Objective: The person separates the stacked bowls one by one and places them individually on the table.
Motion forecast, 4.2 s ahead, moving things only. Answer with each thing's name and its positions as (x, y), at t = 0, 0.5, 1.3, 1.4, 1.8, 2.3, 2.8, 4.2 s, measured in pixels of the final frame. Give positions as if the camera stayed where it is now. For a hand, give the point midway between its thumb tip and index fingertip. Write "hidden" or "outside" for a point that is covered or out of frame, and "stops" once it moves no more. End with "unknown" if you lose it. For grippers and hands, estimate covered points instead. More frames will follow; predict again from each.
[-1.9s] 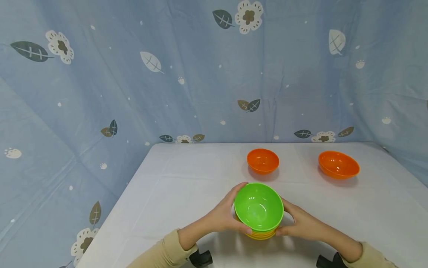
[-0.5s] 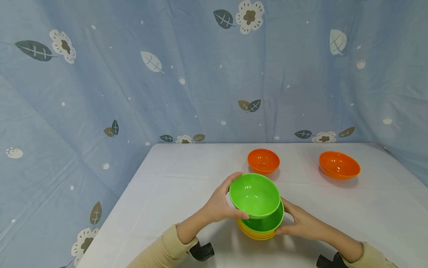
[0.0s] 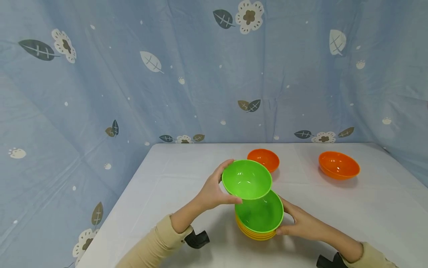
green plastic bowl: (247, 180) (235, 169) (223, 159) (222, 159) (217, 157) (212, 157) (210, 159) (206, 163)
left hand: (238, 179) (226, 168) (215, 159) (214, 159) (210, 156) (205, 157) (203, 158) (199, 161)

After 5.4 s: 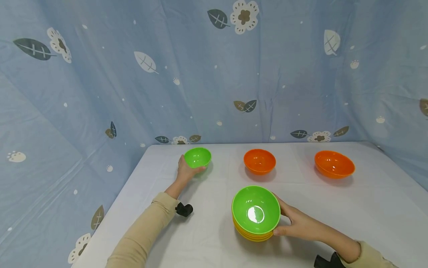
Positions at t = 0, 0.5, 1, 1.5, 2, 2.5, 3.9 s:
left hand: (191, 162) (190, 161) (190, 162) (195, 164) (207, 172) (219, 183) (245, 209)

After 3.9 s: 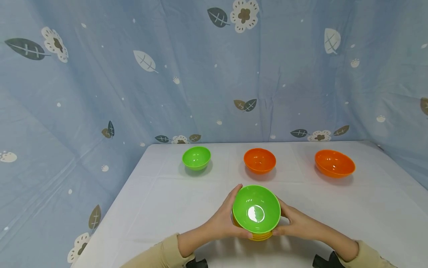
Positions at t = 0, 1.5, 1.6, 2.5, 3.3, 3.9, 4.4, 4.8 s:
green plastic bowl: (256, 209) (256, 210) (256, 210) (254, 205) (237, 184) (217, 168) (203, 163) (192, 160)
left hand: (246, 209) (246, 209) (246, 209) (244, 204) (227, 185) (208, 169) (193, 165) (183, 162)

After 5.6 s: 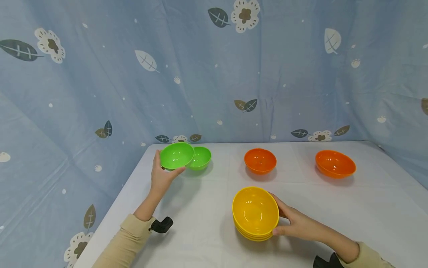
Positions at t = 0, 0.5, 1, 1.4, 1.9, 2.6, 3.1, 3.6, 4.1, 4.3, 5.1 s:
green plastic bowl: (177, 156) (170, 158) (168, 159) (165, 161) (164, 163) (164, 166) (164, 165) (164, 161) stops

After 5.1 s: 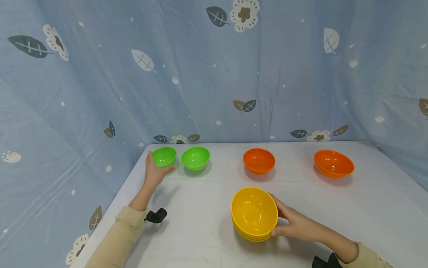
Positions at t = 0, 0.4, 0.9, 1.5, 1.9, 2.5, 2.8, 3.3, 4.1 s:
left hand: (158, 159) (172, 161) (196, 166) (215, 175) (233, 194) (243, 209) stops

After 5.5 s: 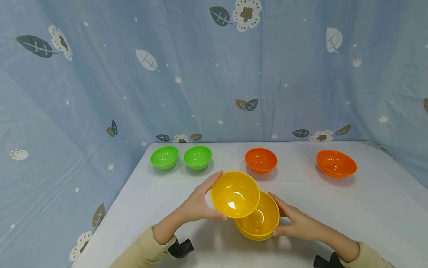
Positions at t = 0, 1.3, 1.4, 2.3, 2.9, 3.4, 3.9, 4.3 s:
yellow plastic bowl: (235, 195) (195, 182) (192, 182) (165, 180) (151, 183) (149, 187) (149, 189) (148, 191)
left hand: (223, 194) (184, 185) (181, 184) (154, 182) (138, 185) (136, 188) (137, 191) (136, 194)

